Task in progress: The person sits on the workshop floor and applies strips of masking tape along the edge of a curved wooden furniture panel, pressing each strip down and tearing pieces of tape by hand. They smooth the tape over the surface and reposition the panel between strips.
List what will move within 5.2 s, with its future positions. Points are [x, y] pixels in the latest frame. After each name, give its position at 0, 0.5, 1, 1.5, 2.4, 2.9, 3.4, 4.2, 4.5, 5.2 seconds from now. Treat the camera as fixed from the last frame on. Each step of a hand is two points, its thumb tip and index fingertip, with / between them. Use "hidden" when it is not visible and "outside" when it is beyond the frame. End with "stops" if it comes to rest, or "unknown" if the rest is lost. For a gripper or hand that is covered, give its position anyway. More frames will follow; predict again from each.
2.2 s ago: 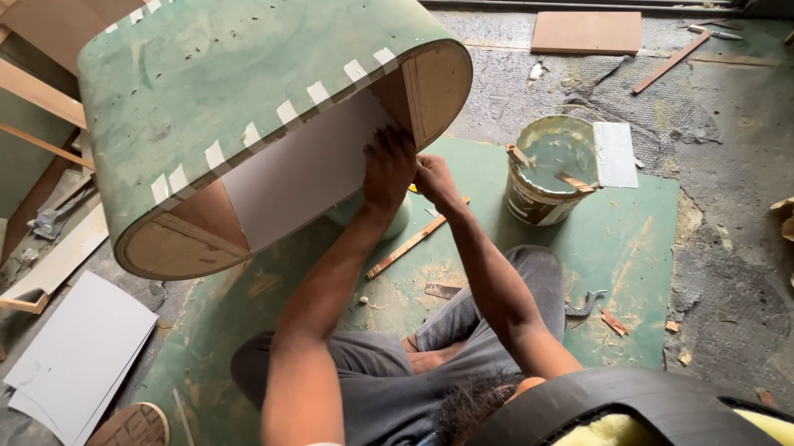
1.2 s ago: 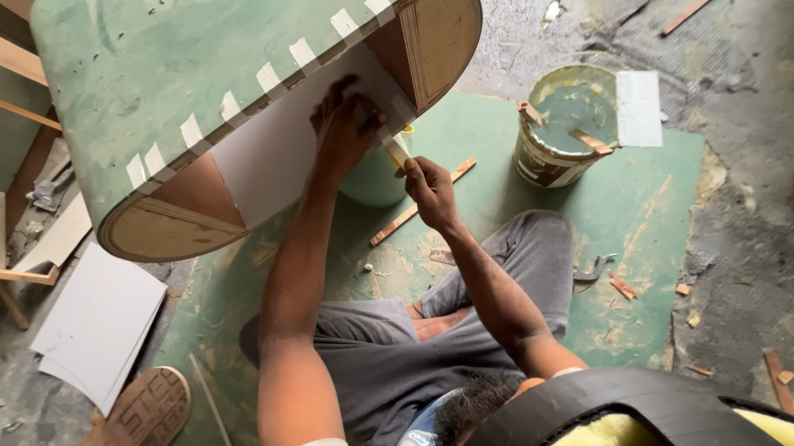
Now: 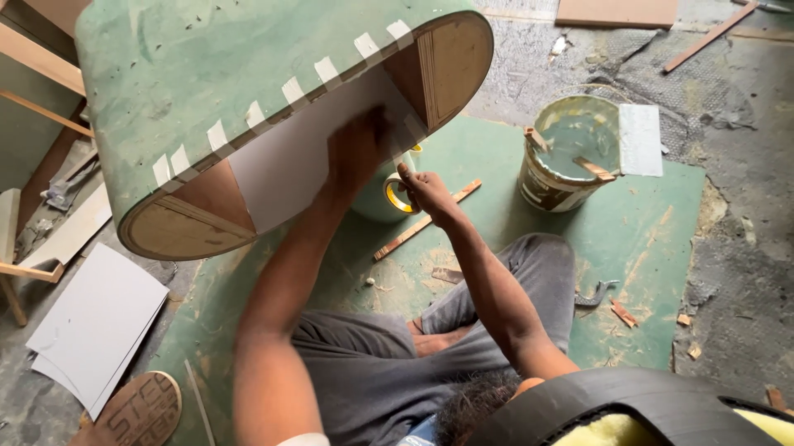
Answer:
masking tape roll: [399, 193] [407, 189] [401, 186] [378, 198] [388, 218] [386, 223] [365, 237] [369, 227] [370, 224] [344, 229]
left hand: [385, 125]/[379, 105] [399, 150]/[393, 128] [373, 156]/[372, 118] [361, 149]/[351, 147] [379, 174]/[369, 149] [365, 191]/[360, 151] [344, 192]/[342, 188] [360, 189]/[351, 165] [364, 179]/[356, 160] [326, 187]/[321, 184]
right hand: [403, 165]/[403, 194] [405, 160]/[414, 176] [402, 186]/[397, 199] [388, 202]/[375, 213] [380, 190]/[383, 201] [382, 216]/[379, 230] [363, 235]/[354, 240] [355, 193]/[358, 208] [369, 201]/[366, 205] [348, 229]/[337, 241]

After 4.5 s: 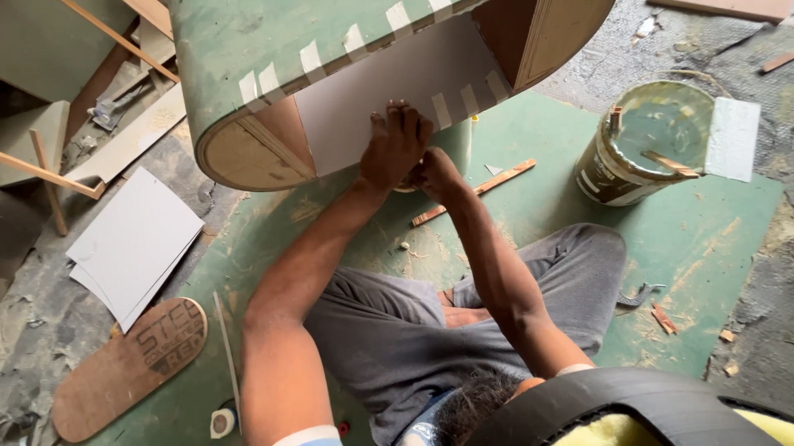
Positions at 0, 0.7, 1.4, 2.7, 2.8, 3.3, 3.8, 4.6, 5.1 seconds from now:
masking tape roll: [407, 185] [388, 182] hidden [358, 190] [358, 185] hidden hidden [369, 259] [343, 254]
left hand: [413, 136]/[410, 114] [376, 137]/[372, 133] [375, 141]/[369, 122] [339, 141]/[337, 118] [336, 138]/[341, 116] [350, 152]/[341, 124] [354, 136]/[348, 121] [367, 270]/[354, 245] [362, 271]/[343, 248]
right hand: [410, 161]/[407, 164] [394, 182]/[379, 193] [378, 152]/[371, 146] [361, 188]/[353, 202] [360, 179]/[355, 194] [358, 151]/[356, 146] [360, 161]/[361, 180] [373, 280]/[366, 263] [360, 264]/[354, 251]

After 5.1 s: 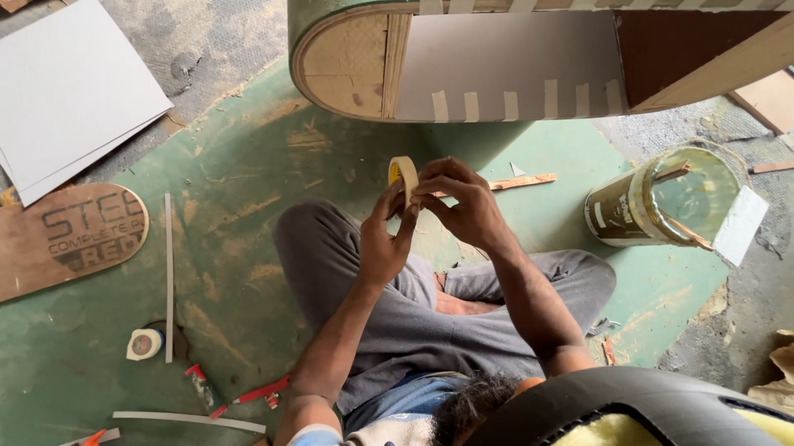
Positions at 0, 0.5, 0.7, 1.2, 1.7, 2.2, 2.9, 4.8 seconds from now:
masking tape roll: [403, 183] [402, 149] [398, 153] [393, 136] hidden hidden [444, 141] [440, 161]
left hand: [416, 208]/[401, 178] [414, 155]/[397, 130] [405, 156]/[392, 130] [399, 121]/[406, 123] [396, 93]/[392, 79] [423, 109]/[418, 86] [455, 131]/[454, 128] [453, 159]/[443, 170]
right hand: [418, 201]/[419, 185] [416, 70]/[415, 65] [419, 76]/[412, 71] [405, 76]/[406, 69] [404, 90]/[403, 66] [404, 83]/[403, 75] [417, 66]/[408, 29] unknown

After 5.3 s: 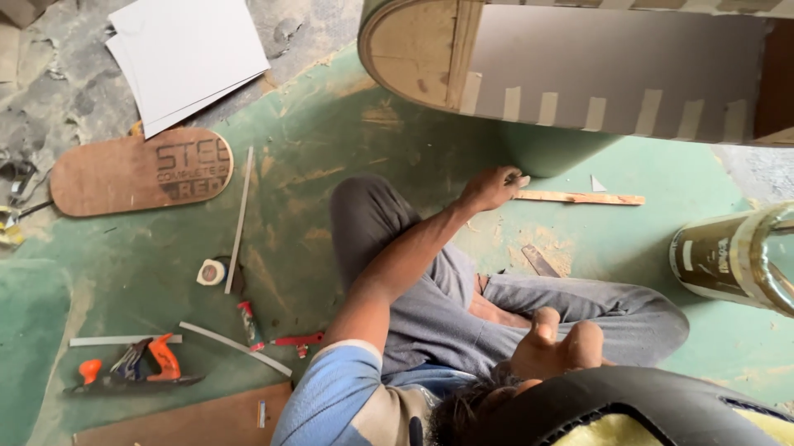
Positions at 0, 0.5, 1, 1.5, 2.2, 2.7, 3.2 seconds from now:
masking tape roll: [512, 180] [514, 187] [502, 203] [508, 232] [550, 235] [542, 241] [560, 239]
left hand: [527, 180]/[519, 178] [523, 190]/[516, 179] [508, 206]/[509, 192] [504, 247]/[517, 230] [548, 242]/[554, 233] [544, 260]/[545, 258] [543, 253]/[541, 251]

